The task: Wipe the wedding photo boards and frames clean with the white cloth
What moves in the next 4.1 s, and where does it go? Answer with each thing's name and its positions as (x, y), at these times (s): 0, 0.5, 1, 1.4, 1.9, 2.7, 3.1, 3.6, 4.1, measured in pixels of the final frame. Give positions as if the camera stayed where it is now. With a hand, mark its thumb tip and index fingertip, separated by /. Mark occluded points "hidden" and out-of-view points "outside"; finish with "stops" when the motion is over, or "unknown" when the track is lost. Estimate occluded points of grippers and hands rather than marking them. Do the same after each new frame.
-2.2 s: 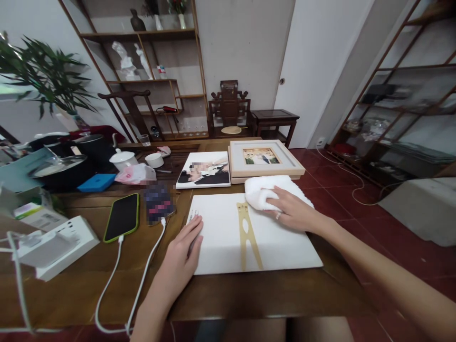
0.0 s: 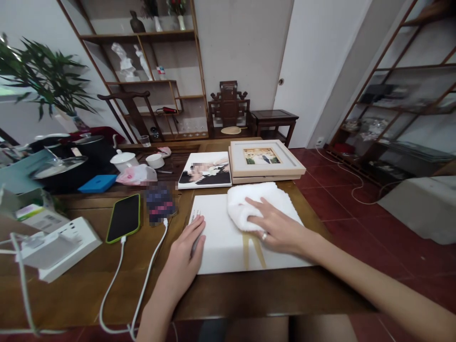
white cloth: (260, 208) (263, 237) (253, 214) (263, 259) (246, 201) (240, 201) (246, 246) (240, 206) (241, 271)
left hand: (206, 237)/(209, 223) (206, 237)/(208, 223) (206, 237)/(209, 224) (205, 238)/(208, 223) (206, 237)/(208, 223) (205, 237)/(208, 224) (204, 238)/(210, 223) (203, 238)/(209, 220) (194, 247)/(202, 213)
right hand: (258, 232)/(245, 227) (265, 279)/(245, 270) (250, 244)/(234, 237) (254, 307)/(242, 294) (237, 226)/(224, 219) (227, 221)/(217, 214) (227, 294)/(220, 279) (230, 231)/(219, 223) (219, 324)/(219, 318)

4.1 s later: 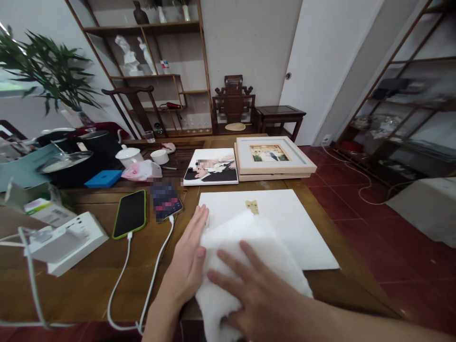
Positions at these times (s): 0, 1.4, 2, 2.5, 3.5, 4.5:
white cloth: (249, 272) (288, 202) (291, 207) (299, 227) (287, 244) (273, 262)
left hand: (202, 247)/(209, 211) (215, 239)/(219, 227) stops
right hand: (228, 326)/(227, 319) (292, 226)/(279, 226) (298, 231)/(281, 229) (312, 260)/(290, 255) (283, 288)/(264, 278) (261, 316)/(248, 297)

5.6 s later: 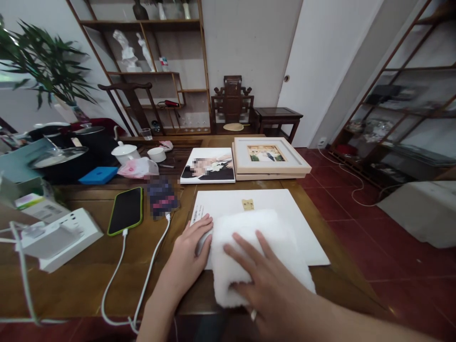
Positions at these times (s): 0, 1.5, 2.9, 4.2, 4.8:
white cloth: (258, 256) (225, 225) (281, 195) (320, 265) (286, 195)
left hand: (211, 236)/(217, 226) (185, 248)/(186, 201) (211, 234)/(219, 227) stops
right hand: (238, 307)/(231, 293) (204, 265)/(196, 252) (276, 210)/(264, 209) (333, 303)/(305, 295) (278, 203)/(271, 201)

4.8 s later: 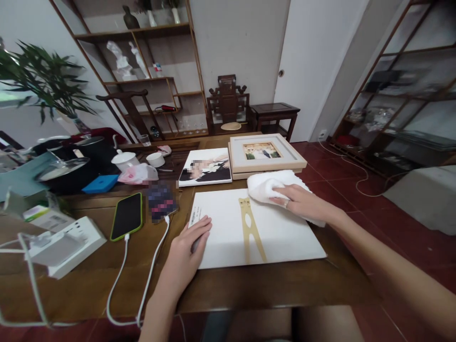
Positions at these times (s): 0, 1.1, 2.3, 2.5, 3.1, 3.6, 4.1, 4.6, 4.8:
white cloth: (281, 191) (263, 206) (263, 258) (258, 221) (256, 251) (254, 208) (232, 243) (241, 200) (219, 194)
left hand: (209, 234)/(214, 226) (209, 234)/(216, 227) (209, 234)/(215, 226) (209, 234)/(215, 226) (208, 234)/(217, 227) (208, 237)/(214, 223) (189, 241)/(196, 206) (207, 235)/(216, 224) (207, 235)/(216, 225)
right hand: (273, 200)/(268, 198) (256, 230)/(244, 227) (250, 317)/(241, 300) (248, 254)/(233, 245) (237, 297)/(230, 285) (247, 232)/(235, 225) (212, 288)/(203, 274) (234, 218)/(228, 218) (205, 211)/(205, 214)

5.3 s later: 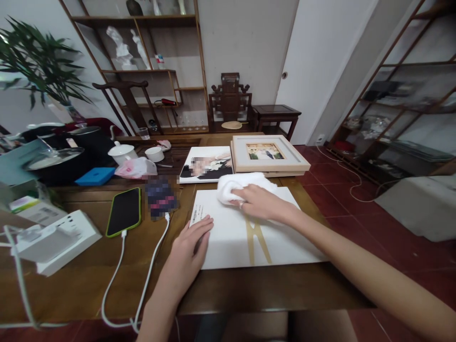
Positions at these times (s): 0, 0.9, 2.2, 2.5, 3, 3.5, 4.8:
white cloth: (246, 189) (292, 211) (270, 213) (272, 257) (256, 199) (254, 204) (249, 210)
right hand: (235, 201)/(234, 204) (300, 233)/(285, 232) (261, 244)/(252, 240) (269, 315)/(258, 301) (241, 221)/(238, 221) (250, 230)/(240, 228) (237, 237)/(225, 229)

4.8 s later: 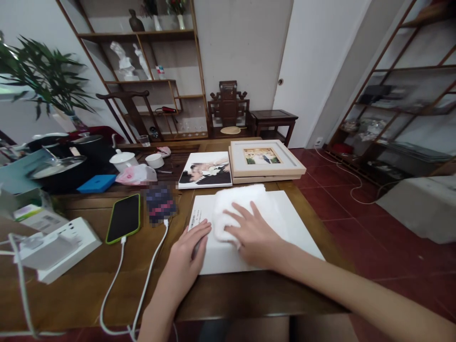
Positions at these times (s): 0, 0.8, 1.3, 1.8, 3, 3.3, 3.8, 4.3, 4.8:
white cloth: (247, 215) (240, 204) (249, 214) (223, 224) (264, 194) (293, 224) (284, 207) (297, 247) (269, 202)
left hand: (207, 239)/(215, 229) (205, 238)/(209, 224) (205, 239)/(210, 224) (184, 249)/(187, 209) (207, 239)/(216, 232) stops
right hand: (235, 241)/(223, 234) (225, 226)/(215, 219) (239, 251)/(227, 243) (205, 258)/(197, 248) (249, 202)/(247, 203) (294, 251)/(280, 253) (275, 222)/(269, 218) (287, 279)/(268, 272) (249, 208)/(244, 207)

